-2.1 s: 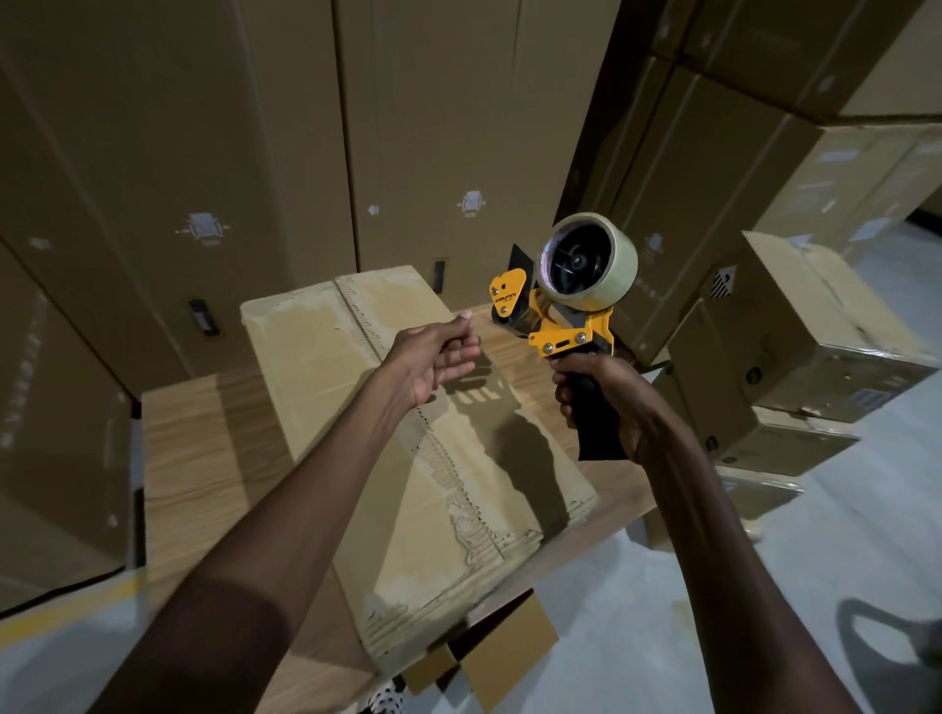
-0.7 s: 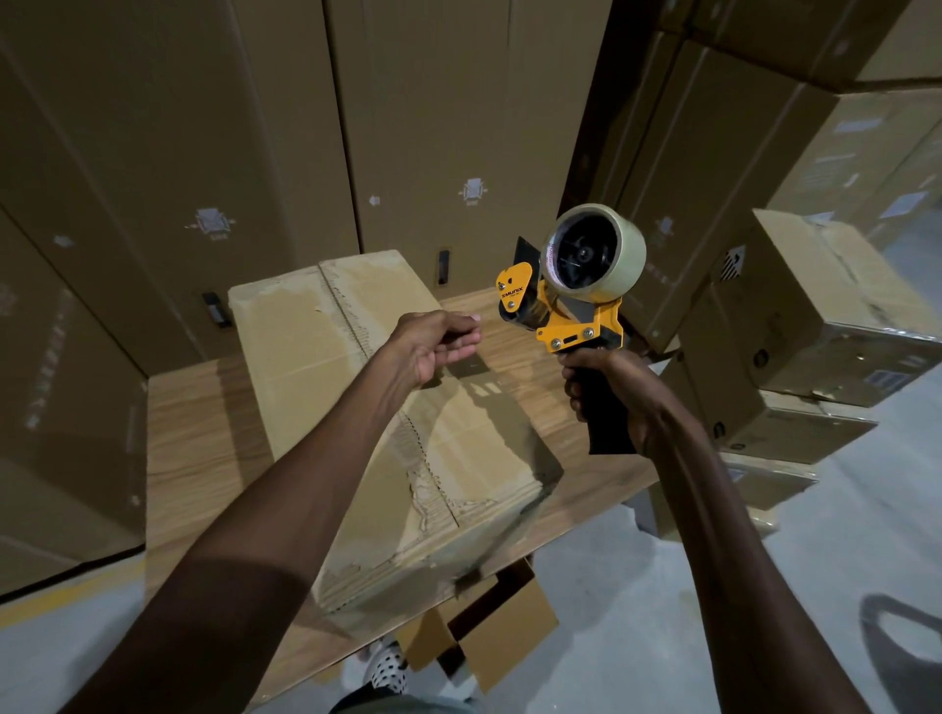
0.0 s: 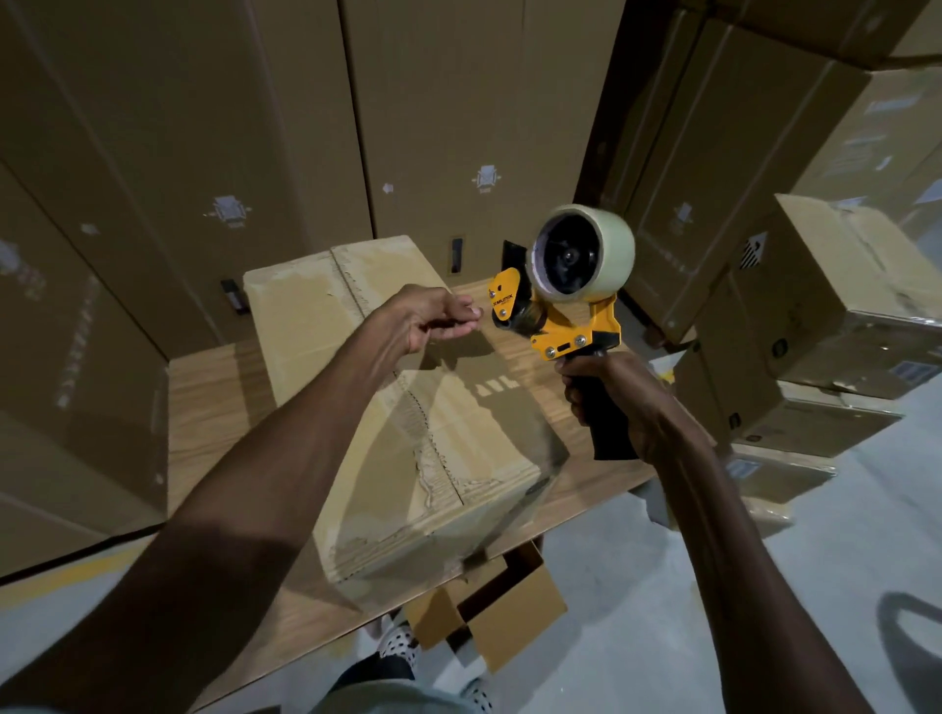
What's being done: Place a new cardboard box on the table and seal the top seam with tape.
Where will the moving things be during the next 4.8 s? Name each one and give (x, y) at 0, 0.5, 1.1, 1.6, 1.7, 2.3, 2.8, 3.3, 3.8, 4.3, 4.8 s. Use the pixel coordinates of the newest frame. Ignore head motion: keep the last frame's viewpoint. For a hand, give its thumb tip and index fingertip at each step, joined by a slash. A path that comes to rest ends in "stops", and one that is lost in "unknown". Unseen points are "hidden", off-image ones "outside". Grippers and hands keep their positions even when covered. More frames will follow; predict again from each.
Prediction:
yellow and black tape gun with clear tape roll: (574, 317) (493, 333) (414, 314) (391, 313) (397, 316) (392, 324) (398, 333) (380, 334) (397, 363) (422, 412) (452, 454)
left hand: (471, 322)/(472, 309) (408, 294)/(395, 277) (344, 253)/(319, 233) (331, 233)/(306, 216) (334, 236)/(308, 219) (337, 248)/(317, 240) (341, 263)/(336, 250) (352, 272)/(336, 251) (366, 319)/(361, 287) (372, 319)/(358, 290) (387, 357)/(376, 320)
right hand: (557, 372)/(560, 372) (487, 390)/(488, 396) (408, 361)/(404, 367) (387, 355)/(388, 367) (394, 355)/(391, 365) (386, 364)/(385, 374) (382, 366)/(390, 375) (386, 373)/(380, 381) (391, 400)/(394, 421) (418, 459)/(428, 483) (454, 509)/(465, 529)

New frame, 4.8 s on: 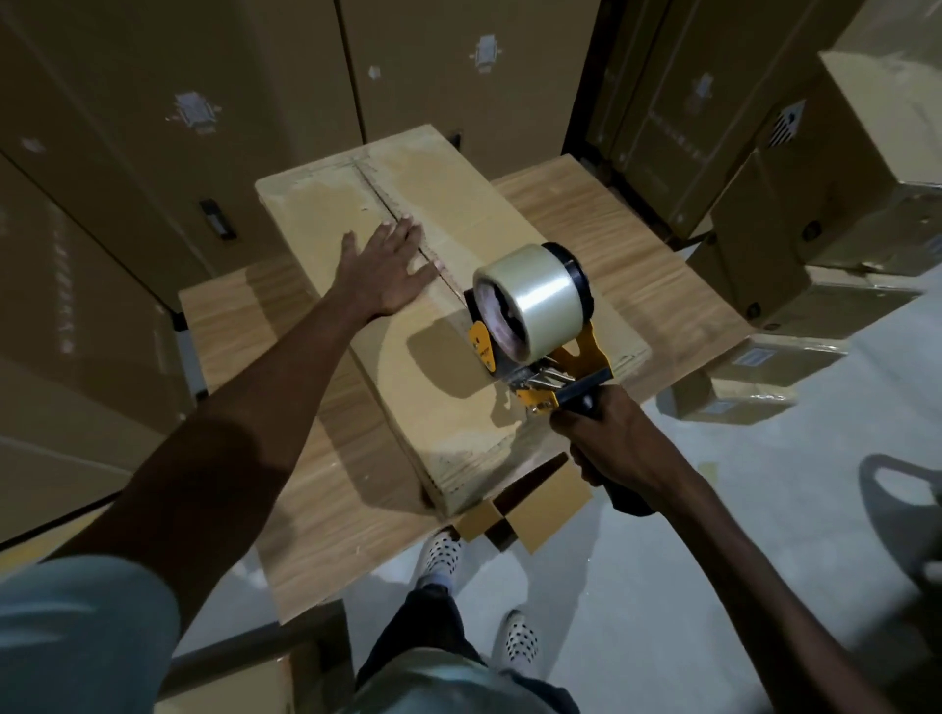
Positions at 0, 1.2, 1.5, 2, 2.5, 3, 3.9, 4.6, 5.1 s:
yellow and black tape gun with clear tape roll: (542, 359) (606, 440) (618, 460) (635, 504) (619, 503) (732, 380) (657, 282) (648, 299) (649, 294)
left hand: (439, 265)/(416, 225) (496, 336)/(473, 293) (519, 345)/(482, 301) (519, 347)/(481, 301) (519, 346)/(481, 301) (531, 341)/(484, 304) (548, 315)/(480, 277) (547, 332)/(492, 291) (559, 433)/(510, 360)
right hand: (551, 412)/(563, 431) (626, 513)/(646, 533) (635, 536)/(641, 544) (658, 587)/(679, 608) (611, 573)/(620, 585) (705, 436)/(714, 446) (653, 317)/(657, 317) (649, 323)/(657, 325) (585, 359)/(578, 335)

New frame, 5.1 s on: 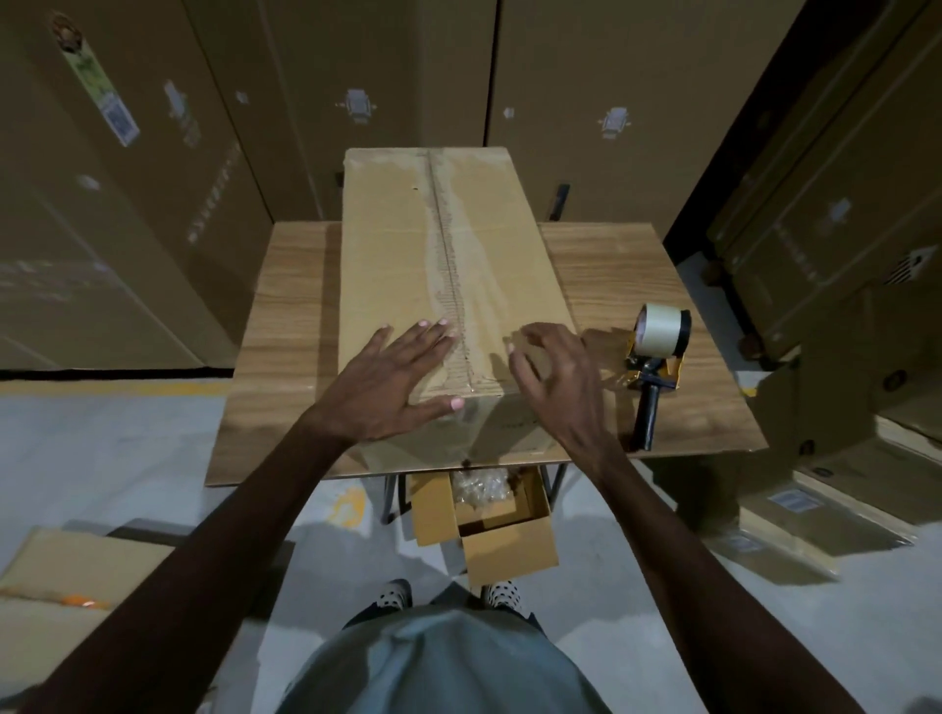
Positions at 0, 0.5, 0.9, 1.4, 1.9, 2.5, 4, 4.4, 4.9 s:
left hand: (459, 400)/(453, 330) (448, 422)/(448, 332) (448, 421)/(449, 333) (435, 309)/(419, 275) (408, 191)/(402, 168) (411, 165)/(415, 143) (434, 199)/(432, 177) (444, 229)/(443, 203) (451, 269)/(454, 241)
right hand: (513, 350)/(524, 334) (468, 405)/(496, 353) (471, 412)/(494, 353) (465, 324)/(471, 309) (434, 207)/(441, 182) (420, 176)/(432, 154) (425, 270)/(444, 242) (427, 292)/(448, 262) (433, 330)/(456, 293)

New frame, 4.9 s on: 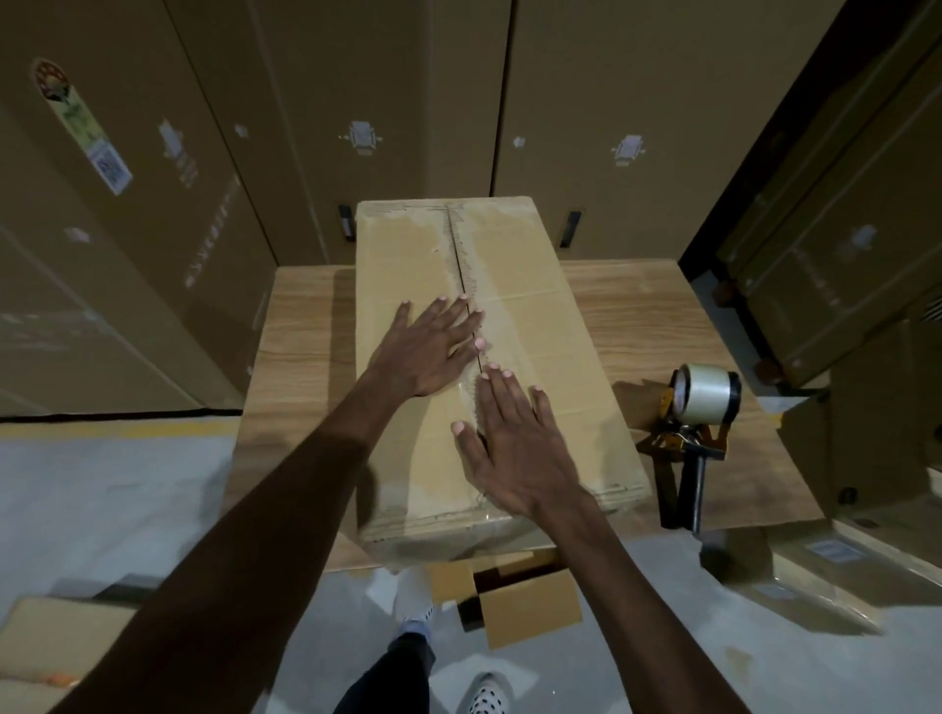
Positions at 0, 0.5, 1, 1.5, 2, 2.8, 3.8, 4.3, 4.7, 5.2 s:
long brown cardboard box: (483, 371) (483, 371) (378, 381) (376, 346) (394, 340) stops
yellow and black tape gun with clear tape roll: (696, 430) (696, 430) (696, 430) (696, 430) (696, 430) (693, 427) (777, 351) (751, 337) (749, 330) (733, 327)
left hand: (479, 342)/(480, 306) (470, 344)/(464, 307) (432, 366)/(406, 328) (494, 339)/(485, 293) (536, 328)/(521, 285) (588, 327)/(565, 280) (679, 301)/(683, 267) (645, 307)/(649, 289) (638, 260)/(630, 290) (621, 302)/(630, 281)
right hand: (463, 421)/(486, 372) (481, 483)/(509, 419) (490, 381)/(512, 340) (526, 345)/(558, 306) (649, 320)/(667, 322) (673, 451)/(673, 458) (714, 372)/(707, 382) (691, 359)/(684, 367) (688, 354)/(681, 363) (692, 374)/(688, 380)

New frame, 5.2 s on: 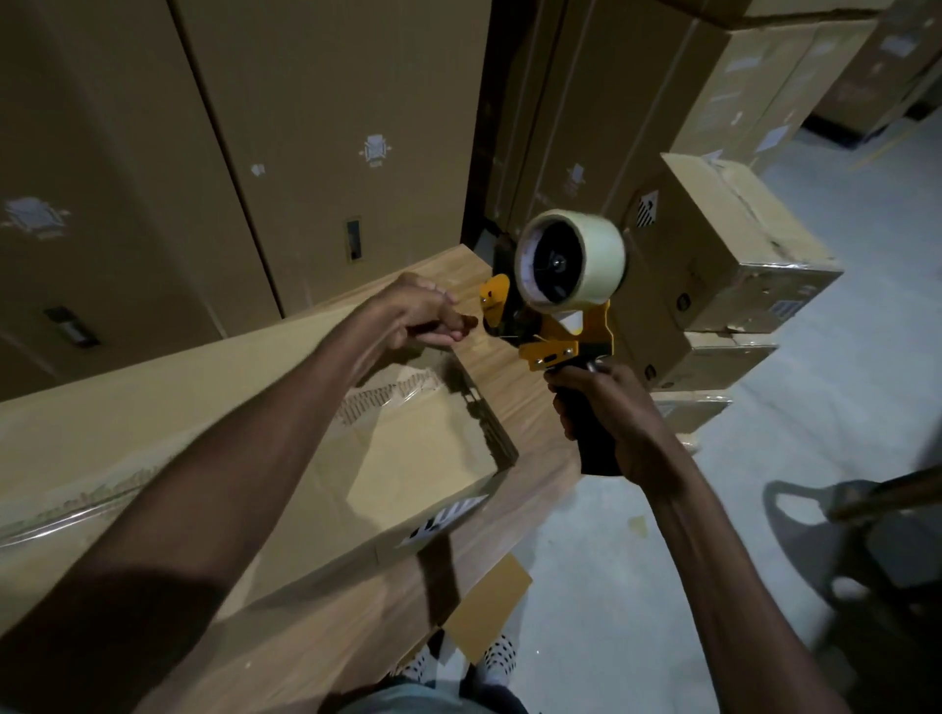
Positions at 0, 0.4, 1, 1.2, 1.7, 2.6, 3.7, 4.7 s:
yellow and black tape gun with clear tape roll: (559, 321) (542, 339) (513, 344) (507, 347) (499, 355) (554, 414) (609, 541) (611, 575)
left hand: (458, 328)/(456, 305) (425, 286)/(411, 260) (403, 274)/(397, 259) (411, 282)/(395, 268) (406, 286)/(403, 268) (450, 350)/(428, 320) (492, 392)/(475, 352) (492, 391)/(476, 352)
right hand: (550, 378)/(550, 385) (537, 398)/(538, 407) (508, 400)/(509, 415) (503, 402)/(505, 419) (495, 403)/(490, 420) (540, 462)/(545, 480) (588, 593)/(606, 620) (595, 636)/(631, 670)

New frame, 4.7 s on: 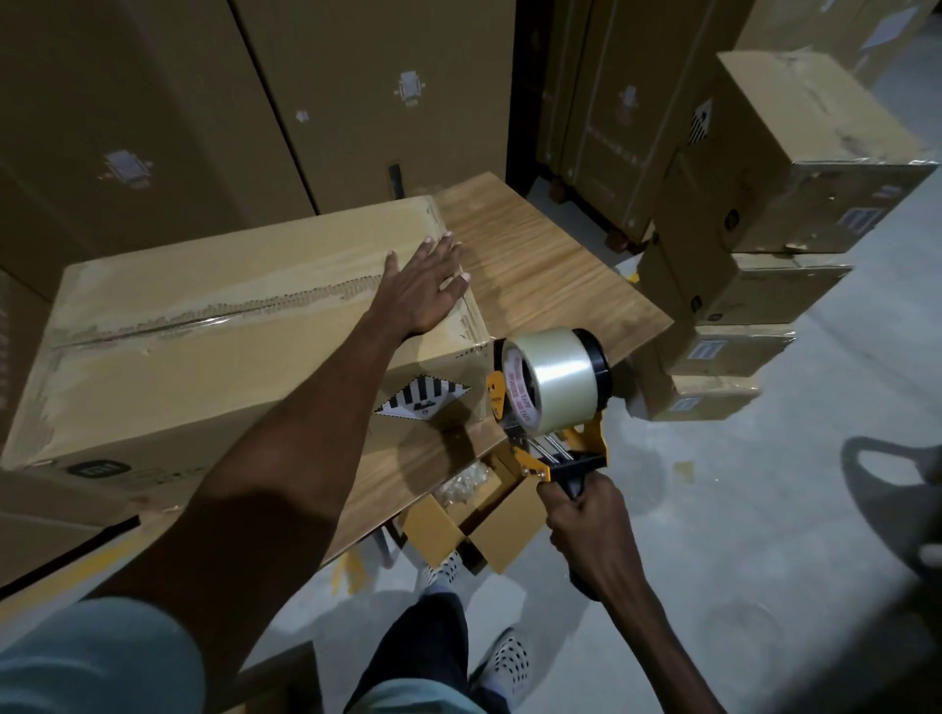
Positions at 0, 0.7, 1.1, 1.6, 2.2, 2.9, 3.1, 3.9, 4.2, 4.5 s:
long brown cardboard box: (258, 339) (258, 339) (258, 339) (258, 339) (258, 339) (258, 339) (258, 339) (252, 335) (245, 311) (262, 309)
yellow and black tape gun with clear tape roll: (551, 424) (540, 416) (531, 411) (586, 403) (609, 249) (557, 284) stops
left hand: (465, 274)/(456, 242) (464, 273)/(454, 242) (463, 272)/(455, 240) (460, 266)/(445, 231) (438, 269)/(441, 239) (435, 277)/(440, 251) (436, 277)/(439, 257) (373, 356)/(374, 328) (310, 346)/(314, 316) (371, 386)/(325, 328)
right hand: (543, 486)/(565, 508) (512, 469)/(515, 479) (507, 459)/(517, 480) (551, 452)/(559, 460) (580, 290)/(584, 292) (550, 319)/(558, 328) (547, 312)/(557, 326) (401, 308)/(396, 289) (349, 310)/(354, 288) (341, 338)/(320, 310)

